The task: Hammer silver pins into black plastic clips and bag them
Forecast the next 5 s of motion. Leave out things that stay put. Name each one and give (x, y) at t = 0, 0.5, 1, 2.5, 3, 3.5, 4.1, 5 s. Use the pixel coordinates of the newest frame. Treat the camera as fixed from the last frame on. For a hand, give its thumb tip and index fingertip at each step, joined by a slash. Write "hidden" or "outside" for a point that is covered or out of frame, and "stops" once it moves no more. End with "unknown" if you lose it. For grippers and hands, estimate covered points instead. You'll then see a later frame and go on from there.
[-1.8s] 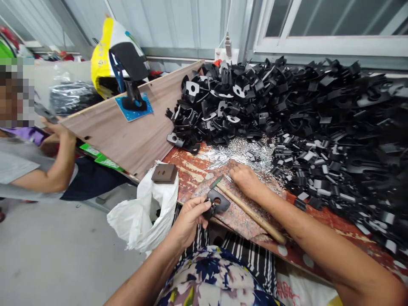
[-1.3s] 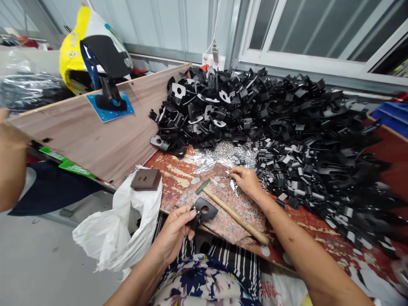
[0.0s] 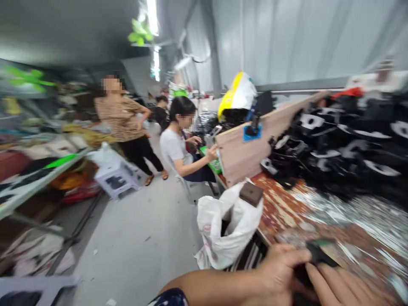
black plastic clip: (314, 263) hidden hidden (317, 283) hidden hidden hidden hidden

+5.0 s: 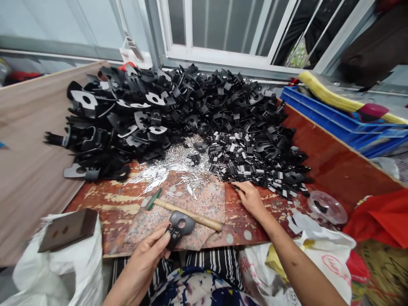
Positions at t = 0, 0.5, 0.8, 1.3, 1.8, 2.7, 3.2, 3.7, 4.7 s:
black plastic clip: (180, 228) (181, 219) (176, 222) (160, 227) (157, 229) (156, 228) (164, 224) (161, 230) (147, 224)
left hand: (171, 232)/(174, 228) (182, 225)/(185, 228) (175, 230)/(180, 234) (157, 236)/(160, 243) (153, 238)/(159, 238) (159, 239)/(162, 240) (172, 230)/(165, 249) (160, 237)/(152, 253) (140, 227)/(148, 229)
right hand: (240, 189)/(232, 184) (190, 217)/(174, 214) (186, 225)/(166, 219) (191, 191)/(183, 189) (207, 173)/(203, 174) (203, 188)/(203, 191) (179, 232)/(164, 226) (180, 199)/(179, 205) (152, 233)/(141, 240)

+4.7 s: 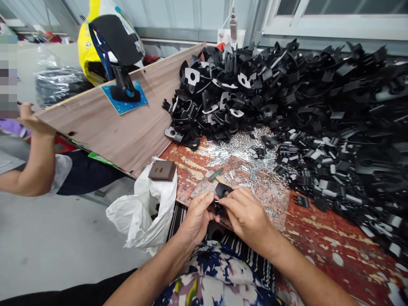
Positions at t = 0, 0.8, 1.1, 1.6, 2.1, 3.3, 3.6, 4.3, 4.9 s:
wooden-handled hammer: (214, 177) (214, 177) (236, 195) (226, 214) (248, 209) stops
black plastic clip: (221, 196) (205, 216) (199, 207) (198, 210) (218, 223) hidden hidden hidden hidden
black plastic clip: hidden hidden hidden hidden hidden (242, 177) (225, 204) (234, 197) (232, 208)
small black plastic latch: (259, 152) (259, 152) (259, 152) (259, 152) (259, 152) (259, 152) (259, 153) (246, 178) (228, 215)
left hand: (216, 194)/(218, 199) (206, 219)/(198, 207) (195, 200)/(200, 202) (196, 198)/(201, 210) (210, 202)/(213, 201) (222, 188)/(226, 185) (217, 193)/(219, 201) (229, 207)/(227, 212) (231, 214)/(234, 218)
right hand: (226, 205)/(217, 206) (224, 217)/(219, 215) (246, 205)/(250, 204) (253, 230)/(239, 211) (227, 237)/(221, 221) (266, 173)/(253, 173) (263, 154)/(258, 148) (249, 194)/(240, 189) (239, 214)/(229, 204)

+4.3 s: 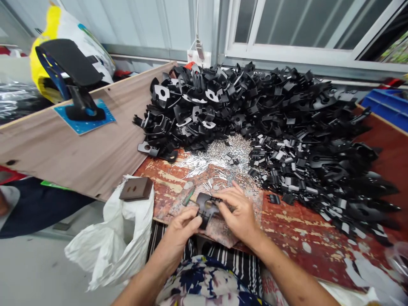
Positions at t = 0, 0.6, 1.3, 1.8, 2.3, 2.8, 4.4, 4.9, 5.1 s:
wooden-handled hammer: (189, 196) (189, 196) (189, 196) (189, 196) (189, 196) (189, 196) (189, 196) (210, 216) (210, 221)
black plastic clip: (207, 207) (205, 218) (187, 215) (199, 213) (191, 214) (183, 206) (160, 262) (176, 221) (177, 221)
small black plastic latch: (222, 185) (205, 226) (188, 225) (189, 223) (189, 221) hidden hidden hidden hidden
left hand: (202, 217)/(202, 223) (202, 224)/(207, 229) (187, 225)/(186, 231) (202, 225)/(193, 236) (187, 220)/(184, 229) (177, 206)/(184, 214) (171, 276)/(165, 241) (174, 215)/(179, 228) (173, 214)/(176, 228)
right hand: (221, 201)/(212, 197) (212, 223)/(200, 215) (206, 178)/(206, 180) (208, 236)/(191, 222) (209, 197)/(208, 199) (201, 214)/(185, 207) unknown

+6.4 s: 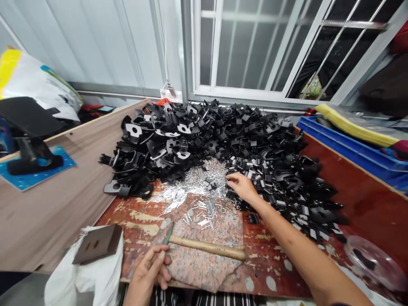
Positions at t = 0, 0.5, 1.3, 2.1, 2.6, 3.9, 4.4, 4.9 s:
black plastic clip: hidden hidden (199, 252) (212, 250) (205, 256) (191, 255) (186, 252) (187, 256)
left hand: (168, 250)/(167, 249) (168, 252)/(168, 251) (188, 244)/(190, 240) (214, 256)/(215, 258) (204, 267)/(207, 269) (194, 266)/(183, 282) (179, 257)/(176, 268) (182, 259)/(180, 269)
right hand: (228, 177)/(227, 174) (222, 162)/(224, 161) (222, 240)/(215, 231) (220, 245)/(213, 243) (211, 268)/(203, 264) (220, 223)/(220, 229) (226, 214)/(220, 215) (215, 223)/(217, 229)

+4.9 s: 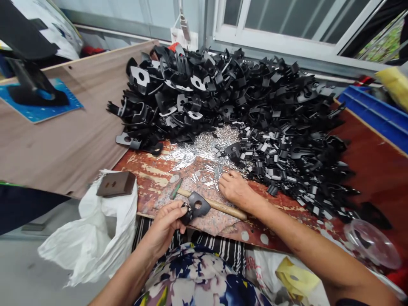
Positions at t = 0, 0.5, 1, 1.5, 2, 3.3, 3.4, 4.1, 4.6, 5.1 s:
wooden-handled hammer: (214, 205) (214, 205) (214, 205) (214, 205) (214, 205) (198, 201) (193, 203) (216, 207) stops
black plastic clip: (196, 207) (193, 207) (188, 205) (185, 201) (185, 202) (165, 211) (159, 216) hidden hidden hidden
left hand: (191, 208)/(189, 215) (184, 208)/(184, 213) (172, 200)/(182, 208) (179, 198)/(184, 203) (181, 202)/(181, 208) (162, 208)/(163, 219) (159, 209)/(162, 213) (184, 202)/(181, 202) (194, 208)/(188, 194) (194, 211)/(191, 205)
right hand: (223, 186)/(224, 191) (235, 178)/(231, 181) (224, 181)/(220, 184) (189, 204)/(187, 209) (185, 211)/(183, 215) (212, 215)/(205, 201) (209, 211)/(205, 201) (278, 150)/(266, 147) (223, 181)/(212, 173) (231, 161)/(224, 155)

